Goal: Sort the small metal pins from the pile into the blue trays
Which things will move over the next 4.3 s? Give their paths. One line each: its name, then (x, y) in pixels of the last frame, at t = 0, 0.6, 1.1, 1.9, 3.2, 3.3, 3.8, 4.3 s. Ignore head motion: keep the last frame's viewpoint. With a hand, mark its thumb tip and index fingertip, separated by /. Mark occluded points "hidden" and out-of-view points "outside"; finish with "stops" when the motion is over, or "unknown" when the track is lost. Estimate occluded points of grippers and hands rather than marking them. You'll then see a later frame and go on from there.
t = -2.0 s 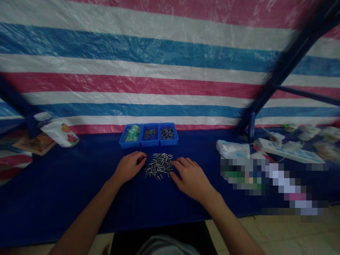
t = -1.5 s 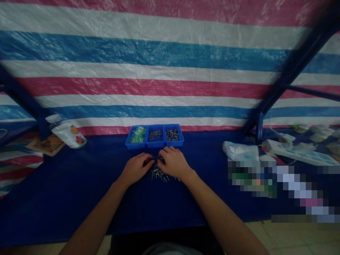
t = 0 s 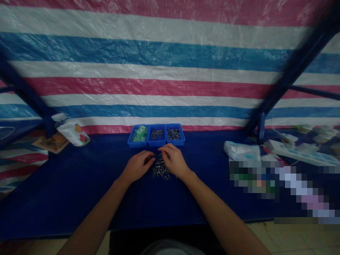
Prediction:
small metal pin: (160, 152) (155, 157) (154, 156) (154, 157) (177, 143) (177, 142) hidden hidden
left hand: (154, 159)/(155, 157) (154, 158)/(155, 159) (153, 157)/(154, 157) (152, 156)/(153, 159) (152, 155)/(147, 164) (152, 155)/(147, 164) (154, 158)/(153, 163) (154, 158)/(153, 163)
right hand: (163, 152)/(156, 151) (160, 155)/(155, 156) (160, 155)/(154, 158) (160, 156)/(155, 157) (180, 135)/(182, 144) (180, 135)/(180, 142) (161, 156)/(162, 153) (163, 156)/(160, 156)

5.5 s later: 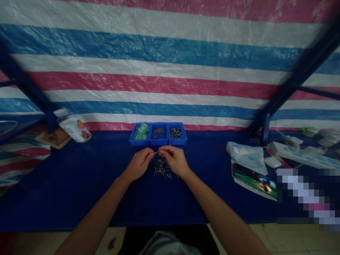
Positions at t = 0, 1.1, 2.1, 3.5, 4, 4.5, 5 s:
small metal pin: (156, 152) (159, 147) (152, 150) (180, 133) hidden hidden hidden
right hand: (160, 150)/(157, 149) (163, 149)/(164, 148) (157, 151)/(154, 151) (181, 132)/(180, 138) (163, 157)/(161, 154) (166, 155)/(163, 157) (167, 152)/(160, 152)

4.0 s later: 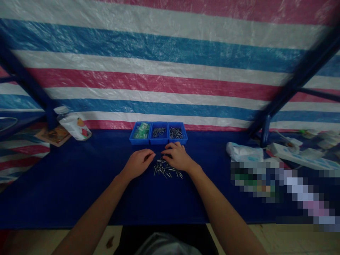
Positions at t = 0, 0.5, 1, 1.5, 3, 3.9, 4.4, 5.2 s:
small metal pin: hidden hidden hidden (166, 142) (178, 137) hidden hidden hidden
right hand: (164, 156)/(161, 153) (166, 154)/(164, 156) (167, 151)/(161, 151) (167, 141)/(163, 138) (178, 133)/(178, 139) (163, 156)/(162, 156) (165, 156)/(163, 156) (157, 152)/(152, 151)

